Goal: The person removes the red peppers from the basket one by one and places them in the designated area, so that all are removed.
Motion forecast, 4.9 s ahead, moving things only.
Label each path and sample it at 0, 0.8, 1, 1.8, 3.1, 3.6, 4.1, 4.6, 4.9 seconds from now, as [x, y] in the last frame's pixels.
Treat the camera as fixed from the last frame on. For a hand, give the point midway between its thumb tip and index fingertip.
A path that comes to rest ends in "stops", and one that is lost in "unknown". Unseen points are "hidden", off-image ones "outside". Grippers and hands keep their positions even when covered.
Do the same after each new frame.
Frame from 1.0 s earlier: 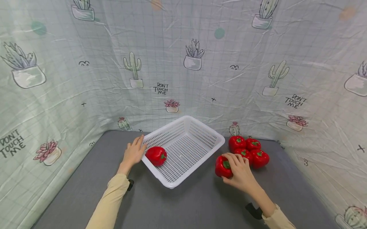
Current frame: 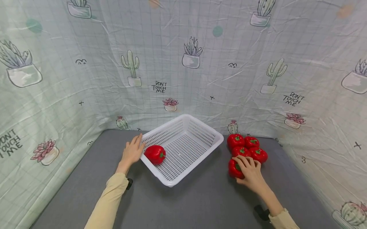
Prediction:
red bell pepper: [237, 169] [242, 172] [242, 172] [245, 173] stops
right hand: [234, 169] [240, 173] [241, 173] [244, 174] [231, 166] [217, 158] [203, 147] [181, 129] [172, 122]

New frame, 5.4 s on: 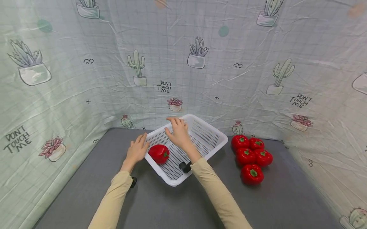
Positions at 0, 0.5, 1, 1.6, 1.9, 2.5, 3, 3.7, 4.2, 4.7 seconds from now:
red bell pepper: [159, 154] [159, 154] [159, 154] [159, 154] [159, 154] [161, 156] [162, 150] [161, 147] [162, 143] [165, 138]
right hand: [164, 124] [158, 130] [157, 135] [156, 146] [154, 149] [154, 153] [155, 148] [154, 145] [157, 144] [160, 141]

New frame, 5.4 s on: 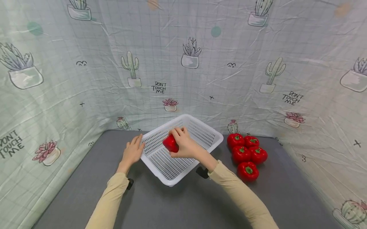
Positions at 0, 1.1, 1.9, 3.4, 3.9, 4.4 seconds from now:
red bell pepper: [173, 142] [211, 161] [239, 168] [268, 169] [266, 171] [265, 171]
right hand: [168, 144] [207, 161] [235, 166] [266, 164] [262, 165] [261, 164]

